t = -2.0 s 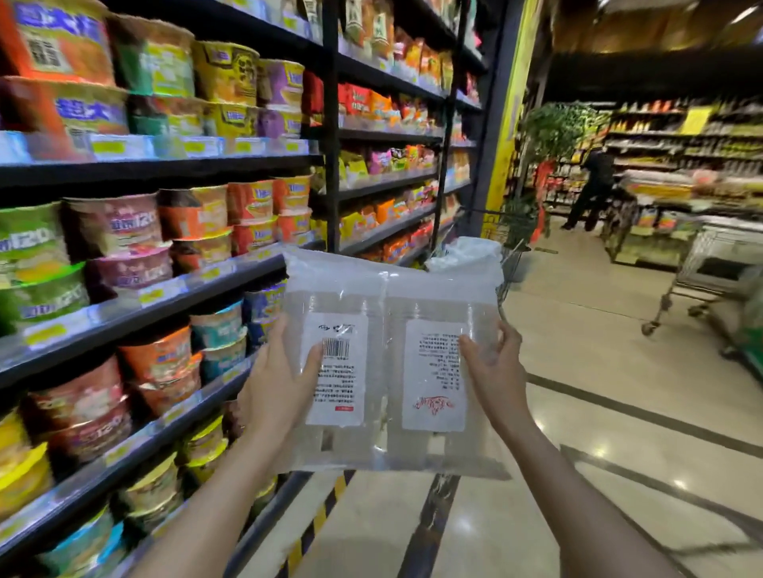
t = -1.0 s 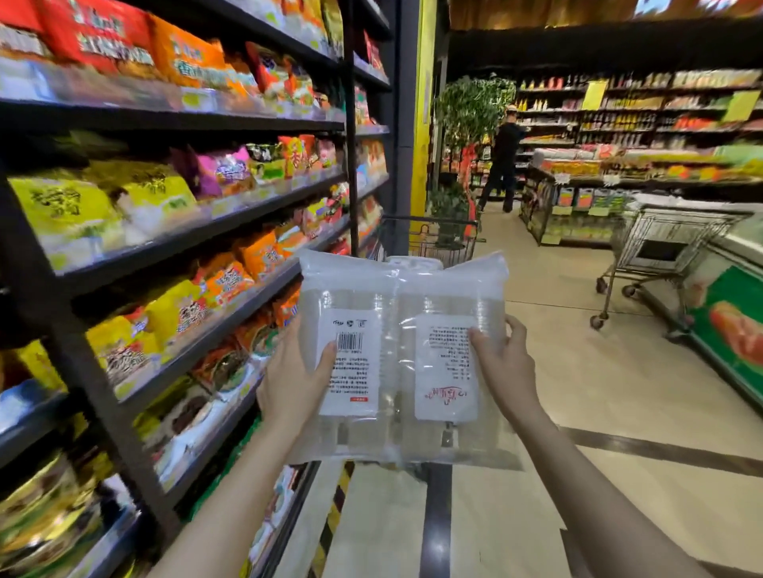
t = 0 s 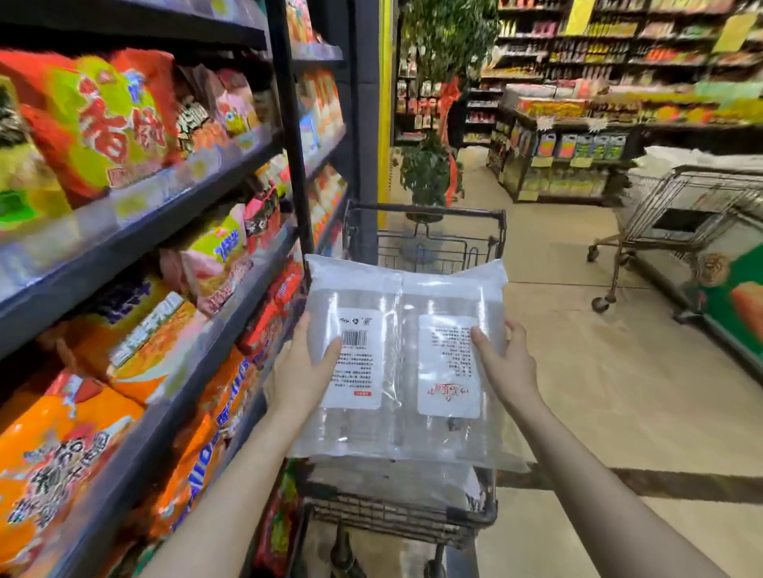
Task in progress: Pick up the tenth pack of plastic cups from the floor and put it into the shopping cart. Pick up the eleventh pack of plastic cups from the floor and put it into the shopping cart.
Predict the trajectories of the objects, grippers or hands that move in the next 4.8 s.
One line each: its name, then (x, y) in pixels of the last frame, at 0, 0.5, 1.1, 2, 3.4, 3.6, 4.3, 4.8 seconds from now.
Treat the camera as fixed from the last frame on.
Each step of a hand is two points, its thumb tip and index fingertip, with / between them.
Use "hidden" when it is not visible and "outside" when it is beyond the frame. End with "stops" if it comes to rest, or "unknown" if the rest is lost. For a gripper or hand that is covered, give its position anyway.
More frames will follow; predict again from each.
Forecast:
plastic cup pack with white labels: (403, 364) (404, 298) (403, 294) (407, 283) hidden hidden hidden hidden
left hand: (339, 333)/(307, 303) (359, 283)/(346, 268) (366, 277)/(355, 270) (361, 275)/(349, 268) unknown
right hand: (472, 325)/(499, 315) (448, 277)/(467, 276) (435, 271)/(453, 276) (429, 276)/(443, 265) outside outside unknown

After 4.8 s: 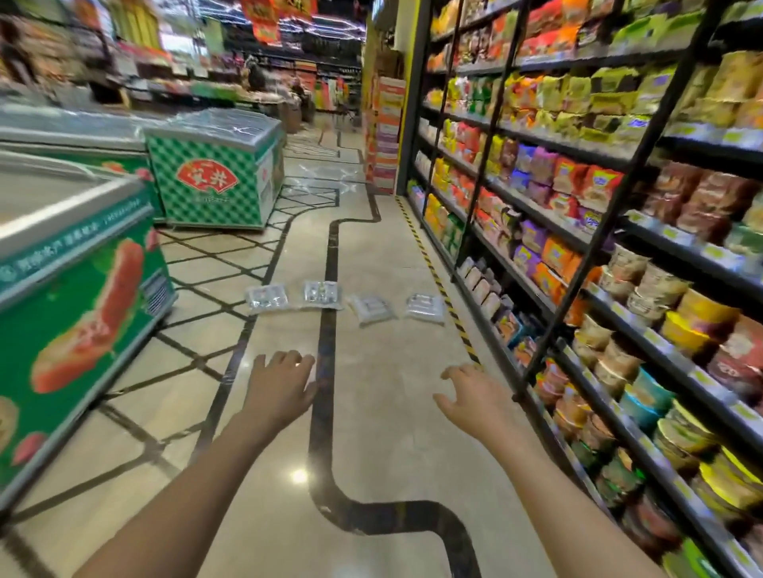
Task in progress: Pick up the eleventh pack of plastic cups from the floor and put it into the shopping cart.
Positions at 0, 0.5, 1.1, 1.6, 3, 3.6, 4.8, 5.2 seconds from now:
plastic cup pack with large black lettering: (267, 298) (267, 298) (267, 298) (267, 298) (266, 296) (269, 311) (285, 181) (298, 175)
left hand: (317, 376)/(311, 358) (279, 269)/(269, 265) (244, 221)/(240, 220) (238, 207)/(236, 207) (253, 283)/(249, 284) (254, 292)/(243, 294) (269, 157)/(265, 153) (285, 147)/(286, 144)
right hand: (433, 386)/(440, 366) (358, 267)/(364, 259) (297, 220)/(303, 218) (281, 201)/(285, 200) (272, 275)/(277, 274) (275, 291)/(288, 292) (297, 160)/(313, 165) (305, 153)/(320, 159)

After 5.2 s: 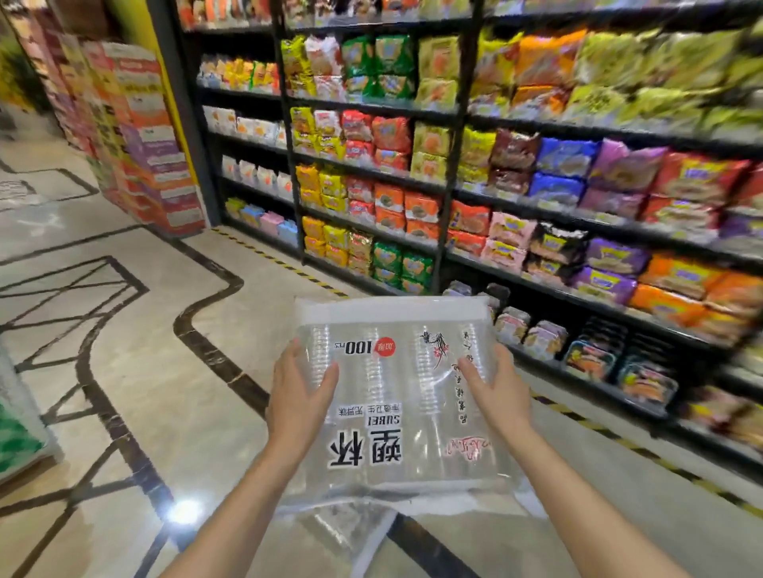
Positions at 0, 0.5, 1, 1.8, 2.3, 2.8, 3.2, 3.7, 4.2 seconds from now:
plastic cup pack with large black lettering: (396, 403) (678, 394) outside outside hidden hidden hidden hidden hidden
left hand: (334, 360)/(299, 335) (611, 322)/(572, 282) outside outside outside unknown
right hand: (456, 354)/(486, 340) outside outside unknown

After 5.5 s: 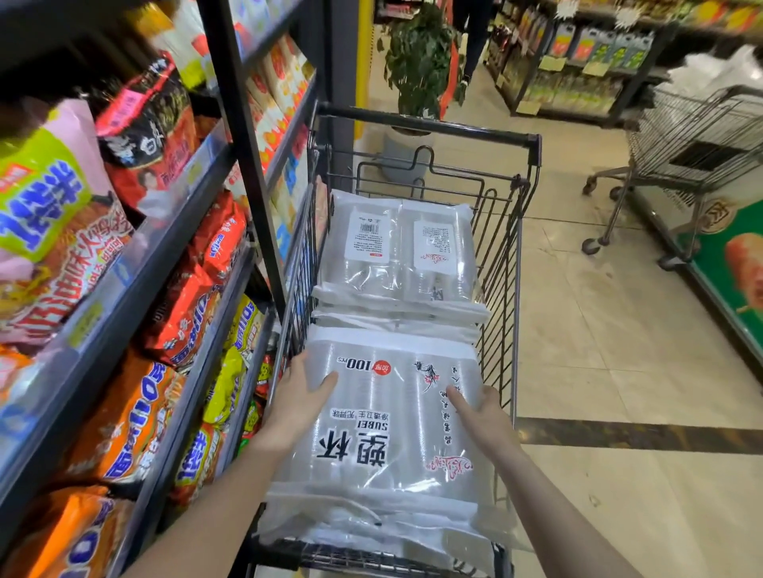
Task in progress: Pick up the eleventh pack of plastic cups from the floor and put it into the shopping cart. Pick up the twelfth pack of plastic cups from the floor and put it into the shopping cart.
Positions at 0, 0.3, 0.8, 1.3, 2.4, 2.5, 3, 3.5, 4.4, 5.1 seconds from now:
left hand: (335, 371)/(308, 347) (323, 362)/(299, 336) (246, 340)/(231, 325) (124, 557)/(47, 531) unknown
right hand: (449, 386)/(480, 387) (448, 372)/(480, 350) (366, 327)/(383, 281) (300, 410)/(295, 333) unknown

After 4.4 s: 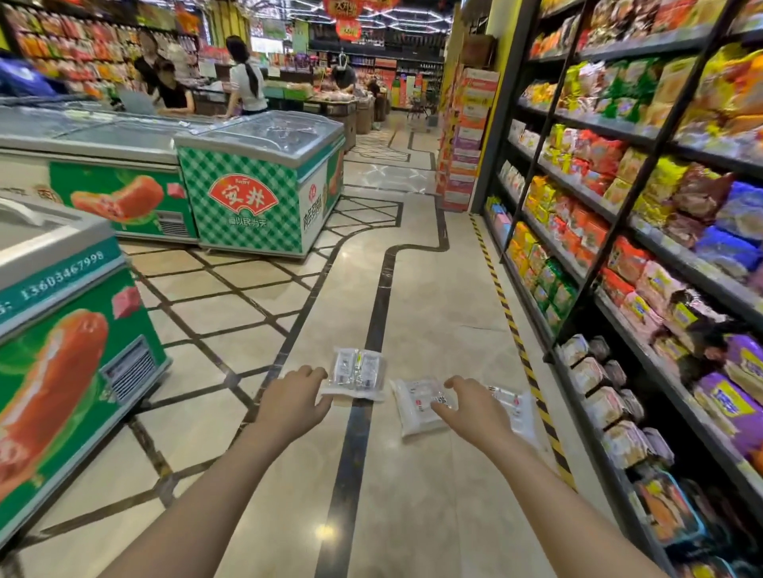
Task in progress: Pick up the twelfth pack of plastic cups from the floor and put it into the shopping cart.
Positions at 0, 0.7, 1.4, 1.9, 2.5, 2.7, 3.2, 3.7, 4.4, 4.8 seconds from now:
plastic cup pack with green and yellow tag: (355, 373) (355, 373) (355, 373) (356, 372) (357, 382) (358, 378) (372, 323) (386, 228) (428, 185) (450, 190)
left hand: (332, 386)/(326, 369) (344, 276)/(339, 273) (340, 303)/(336, 302) (343, 350)/(331, 346) (344, 355)/(334, 356) (345, 351)/(335, 352) (357, 300)/(346, 298) (370, 204)/(360, 198) (413, 161)/(407, 152) (440, 161)/(439, 152)
right hand: (433, 399)/(445, 381) (390, 284)/(398, 282) (375, 309)/(382, 310) (372, 353)/(384, 352) (372, 363)/(381, 367) (374, 359)/(383, 363) (389, 308)/(399, 310) (409, 213)/(427, 217) (455, 173)/(474, 174) (479, 175)/(501, 179)

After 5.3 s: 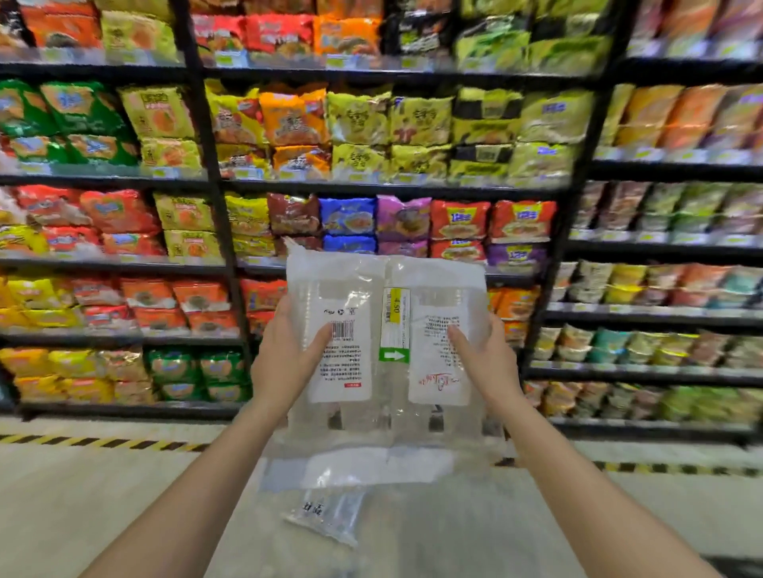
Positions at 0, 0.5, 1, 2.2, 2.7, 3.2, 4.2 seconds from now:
plastic cup pack with green and yellow tag: (386, 364) (656, 392) outside outside outside outside outside
left hand: (333, 320)/(295, 289) (608, 329)/(554, 291) outside outside outside outside outside
right hand: (450, 324)/(482, 308) outside outside outside outside outside outside

